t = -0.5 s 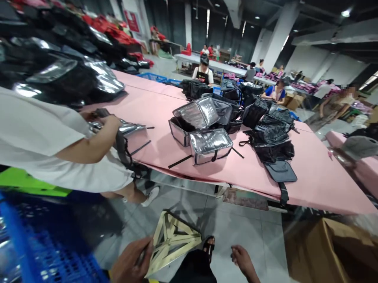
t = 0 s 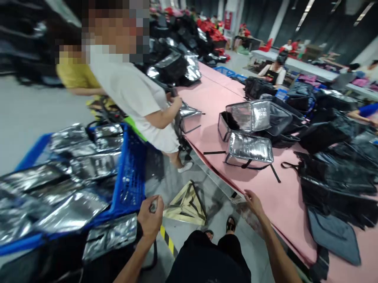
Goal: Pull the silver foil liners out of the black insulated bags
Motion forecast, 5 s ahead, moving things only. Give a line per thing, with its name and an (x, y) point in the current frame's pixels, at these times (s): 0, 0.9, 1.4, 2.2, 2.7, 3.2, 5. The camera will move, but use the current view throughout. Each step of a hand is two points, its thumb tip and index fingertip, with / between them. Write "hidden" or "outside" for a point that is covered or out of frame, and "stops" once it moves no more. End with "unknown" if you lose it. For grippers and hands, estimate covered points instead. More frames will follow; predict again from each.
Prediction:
black insulated bag with silver foil liner: (249, 151) (254, 154) (252, 176) (249, 191) (252, 225) (233, 240) (197, 234)
left hand: (159, 199)/(157, 198) (183, 221)/(175, 226) (212, 213)/(196, 209) (224, 217)/(217, 189) (243, 276)/(215, 256) (213, 273)/(200, 250) (186, 282)/(184, 276)
right hand: (245, 194)/(243, 191) (255, 164)/(252, 160) (262, 161)/(264, 167) (255, 171)/(246, 159) (247, 237)/(232, 228) (206, 266)/(213, 233) unknown

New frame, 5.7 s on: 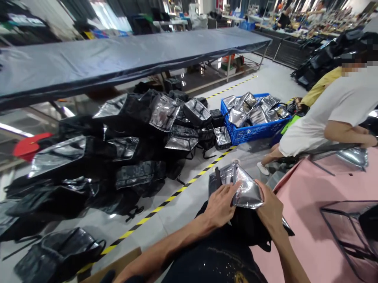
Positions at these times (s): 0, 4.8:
black insulated bag with silver foil liner: (245, 206) (253, 162)
left hand: (231, 204)/(241, 184) (245, 165)/(242, 161)

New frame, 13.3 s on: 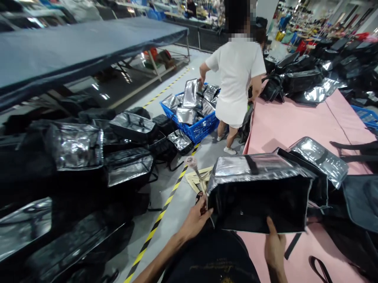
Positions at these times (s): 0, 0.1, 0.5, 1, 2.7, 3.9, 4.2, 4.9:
black insulated bag with silver foil liner: (260, 193) (262, 190) (249, 200) (210, 187) (205, 176) (182, 175) (184, 187) (174, 179)
left hand: (212, 211)/(215, 196) (210, 206)/(210, 192) (223, 216)/(212, 180) (174, 180)/(182, 169) (188, 156)/(189, 158) (186, 164)/(177, 145) (175, 189)/(178, 180) (173, 166)/(179, 159)
right hand: (274, 216)/(272, 213) (282, 211)/(281, 209) (245, 188)/(238, 180) (204, 161)/(196, 157) (200, 153)/(204, 157) (209, 171)/(200, 153) (223, 175)/(210, 167) (190, 145)/(195, 144)

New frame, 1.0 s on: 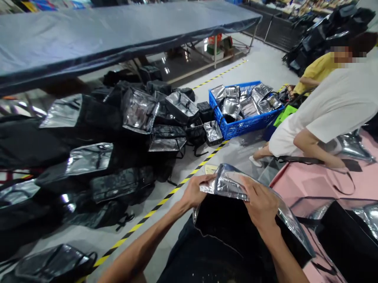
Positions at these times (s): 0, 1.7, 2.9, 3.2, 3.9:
black insulated bag with silver foil liner: (245, 220) (232, 187) (219, 190) (217, 203) (206, 181)
left hand: (208, 187)/(218, 177) (221, 157)/(222, 160) (223, 174)/(223, 152) (206, 197)/(212, 189) (209, 168)/(216, 161)
right hand: (247, 185)/(239, 174) (234, 158)/(235, 164) (253, 205)/(251, 180) (265, 214)/(253, 197) (232, 151)/(236, 151)

